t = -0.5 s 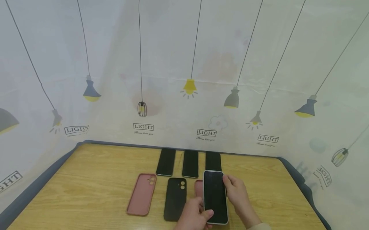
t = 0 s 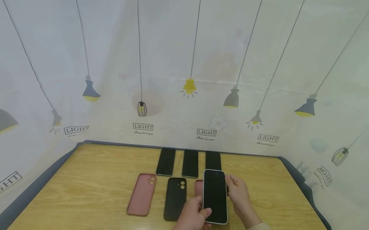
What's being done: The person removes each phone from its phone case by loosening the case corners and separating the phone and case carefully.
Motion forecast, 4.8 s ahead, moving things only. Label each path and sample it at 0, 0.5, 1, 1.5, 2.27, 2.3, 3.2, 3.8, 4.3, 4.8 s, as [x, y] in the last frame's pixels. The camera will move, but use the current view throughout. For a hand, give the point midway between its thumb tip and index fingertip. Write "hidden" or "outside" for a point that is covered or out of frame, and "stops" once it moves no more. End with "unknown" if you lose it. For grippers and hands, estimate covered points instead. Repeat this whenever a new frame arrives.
smartphone with black screen: [215, 196] [217, 197] [213, 194] [206, 186] [207, 183] [207, 183] [206, 184] [206, 184] [211, 186] [212, 185]
light blue phone case: [215, 197] [217, 197] [213, 195] [206, 186] [207, 184] [207, 184] [206, 185] [206, 185] [210, 187] [210, 186]
left hand: [210, 203] [212, 204] [208, 200] [203, 193] [204, 192] [204, 192] [203, 191] [203, 192] [207, 191] [208, 192]
right hand: [223, 175] [222, 176] [218, 176] [214, 193] [217, 192] [217, 192] [215, 190] [215, 201] [212, 201] [217, 203]

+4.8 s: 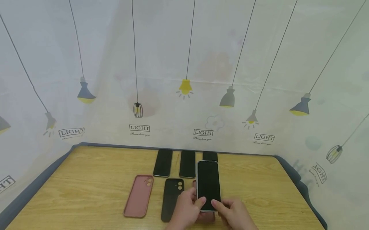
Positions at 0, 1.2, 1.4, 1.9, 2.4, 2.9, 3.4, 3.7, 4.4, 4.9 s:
smartphone with black screen: [209, 185] [216, 179] [221, 177] [232, 175] [239, 174] [240, 172] [238, 174] [237, 176] [235, 169] [234, 168]
light blue phone case: [208, 186] [204, 183] [208, 185] [214, 191] [216, 194] [219, 196] [220, 197] stops
left hand: [205, 192] [204, 191] [205, 193] [209, 199] [211, 202] [213, 205] stops
right hand: [214, 203] [223, 192] [228, 191] [238, 189] [244, 187] [244, 185] [243, 183] [242, 183] [240, 180] [241, 180]

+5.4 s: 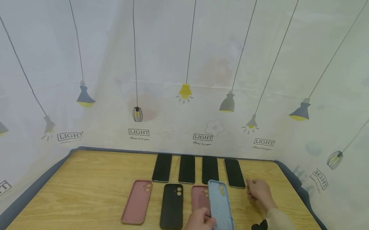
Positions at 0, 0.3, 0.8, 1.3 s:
light blue phone case: [221, 206] [223, 207] [226, 209] [230, 210]
left hand: [213, 213] [216, 214] [221, 215] [226, 218]

